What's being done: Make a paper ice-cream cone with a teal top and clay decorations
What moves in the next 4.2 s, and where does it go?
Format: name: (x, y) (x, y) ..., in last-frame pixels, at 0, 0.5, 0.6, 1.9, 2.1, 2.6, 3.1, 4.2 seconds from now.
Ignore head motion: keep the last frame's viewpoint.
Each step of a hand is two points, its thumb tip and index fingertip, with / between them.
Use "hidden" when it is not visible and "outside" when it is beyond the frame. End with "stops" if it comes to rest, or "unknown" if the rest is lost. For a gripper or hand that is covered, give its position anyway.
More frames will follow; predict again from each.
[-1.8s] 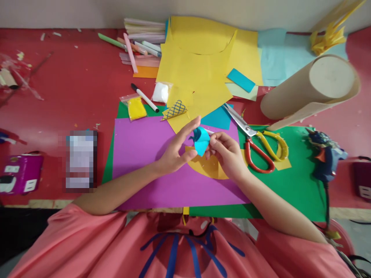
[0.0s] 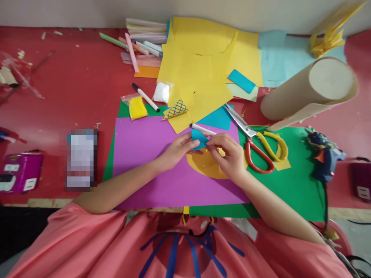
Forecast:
teal folded paper swirl: (199, 139) (201, 143) (205, 139) (219, 125) (216, 128) (212, 134) (212, 137) (207, 141)
yellow crosshatched paper cone: (177, 110) (177, 110) (177, 110) (196, 143) stops
left hand: (202, 140)/(208, 137) (201, 139)/(203, 131) (189, 124)/(190, 116) (194, 152)/(193, 141) stops
right hand: (212, 146)/(207, 148) (208, 142)/(213, 140) (211, 138)/(216, 137) (222, 134)/(228, 133) (220, 136)/(225, 134) (221, 138)/(221, 138) (215, 142)/(221, 140) (214, 146)/(207, 140)

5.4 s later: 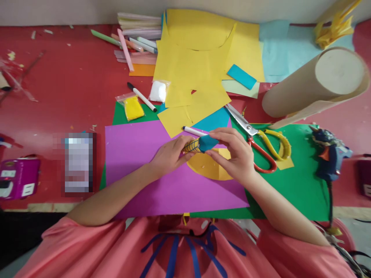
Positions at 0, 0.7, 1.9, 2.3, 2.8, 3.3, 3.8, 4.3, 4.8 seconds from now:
teal folded paper swirl: (208, 143) (204, 152) (198, 139) (195, 141) (194, 142) (194, 144) (191, 142) (189, 138) (190, 135)
yellow crosshatched paper cone: (192, 146) (194, 151) (187, 140) (186, 142) (185, 145) (186, 146) (185, 146) (185, 144) (186, 142)
left hand: (194, 153)/(194, 142) (203, 160)/(204, 145) (191, 143)/(199, 136) (195, 146)/(197, 132) (204, 151)/(198, 139) (205, 154)/(200, 140) (203, 149)/(197, 138) (196, 142)/(192, 132) (192, 144)/(194, 127)
right hand: (207, 151)/(207, 138) (197, 163)/(201, 149) (192, 150)/(185, 134) (202, 140)/(191, 137) (201, 144)/(196, 143) (200, 147)/(197, 149) (197, 143)/(194, 147) (192, 139)/(191, 144) (194, 135)/(193, 141)

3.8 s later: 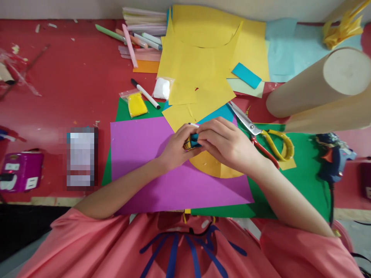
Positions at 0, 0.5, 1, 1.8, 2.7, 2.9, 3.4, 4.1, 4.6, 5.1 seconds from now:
left hand: (207, 147)/(200, 136) (199, 140)/(196, 130) (195, 142)/(198, 125) (196, 139)/(192, 129) (202, 150)/(197, 146) (202, 152)/(198, 146) (202, 157)/(197, 151) (202, 161)/(197, 155) (198, 159)/(193, 154) (199, 151)/(196, 141)
right hand: (201, 141)/(198, 144) (196, 137)/(195, 142) (198, 133)/(197, 139) (196, 136)/(193, 141) (196, 134)/(187, 133) (202, 135)/(194, 134) (197, 144)/(196, 148) (198, 150)/(198, 154) (194, 146)/(193, 150) (194, 141)/(189, 144)

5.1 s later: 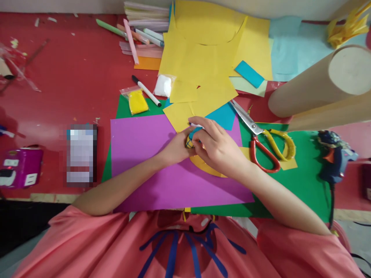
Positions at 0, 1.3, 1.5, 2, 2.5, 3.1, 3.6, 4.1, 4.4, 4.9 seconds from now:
teal folded paper swirl: (195, 134) (194, 140) (196, 140) (195, 141) (194, 139) (192, 135) (192, 140) (190, 144) (187, 146) (185, 140)
yellow crosshatched paper cone: (188, 143) (184, 147) (184, 152) (183, 152) (184, 153) (185, 151) (181, 153) (180, 155) (178, 155) (177, 148)
left hand: (200, 150)/(198, 139) (203, 153)/(201, 145) (194, 132)/(200, 145) (198, 130)/(201, 146) (198, 129)/(197, 145) (196, 135)/(199, 139) (192, 130)/(197, 147) (190, 119)/(199, 148) (182, 115)/(194, 149) (194, 147)/(197, 137)
right hand: (195, 139)/(190, 142) (190, 142)/(184, 136) (189, 142)/(184, 134) (201, 142)/(198, 146) (196, 144)/(192, 147) (194, 144)/(191, 148) (199, 133)/(189, 127) (193, 136)/(188, 134) (194, 140)/(186, 138) (198, 141)/(186, 142)

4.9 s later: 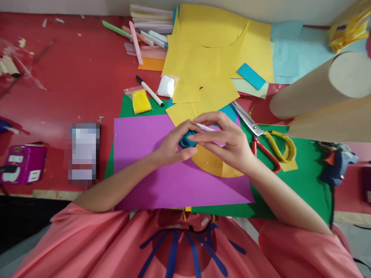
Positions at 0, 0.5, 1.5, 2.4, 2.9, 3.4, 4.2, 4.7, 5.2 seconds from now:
teal folded paper swirl: (188, 140) (192, 137) (192, 134) (192, 129) (196, 131) (199, 135) (199, 142) (197, 146) (198, 145)
yellow crosshatched paper cone: (180, 148) (183, 144) (186, 139) (184, 132) (189, 133) (191, 139) (188, 144) (189, 147) (189, 148)
left hand: (197, 146)/(199, 136) (202, 143)/(199, 123) (193, 142)/(192, 126) (187, 140)/(195, 123) (188, 144)/(199, 125) (202, 147)/(203, 133) (193, 145)/(203, 135) (199, 153)/(204, 131) (202, 153)/(203, 141)
right hand: (200, 141)/(189, 141) (199, 138)/(191, 138) (200, 137)/(190, 137) (202, 134)/(194, 135) (207, 137)/(198, 137) (212, 142)/(203, 140) (210, 148)/(206, 138) (208, 150)/(205, 147) (208, 148)/(205, 146)

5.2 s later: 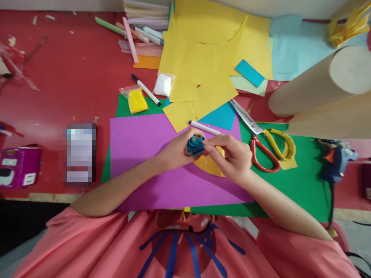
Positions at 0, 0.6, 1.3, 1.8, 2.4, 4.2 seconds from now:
teal folded paper swirl: (195, 145) (195, 145) (194, 141) (201, 131) (197, 144) (197, 140)
yellow crosshatched paper cone: (187, 148) (186, 148) (186, 143) (186, 133) (173, 128) (173, 128)
left hand: (200, 153)/(201, 141) (202, 154)/(200, 142) (195, 146)/(197, 132) (187, 136)/(190, 123) (209, 159)/(211, 140) (201, 147)/(197, 136)
right hand: (206, 148)/(202, 146) (203, 146)/(202, 146) (204, 146)/(201, 142) (212, 132)/(213, 133) (195, 147)/(195, 146) unknown

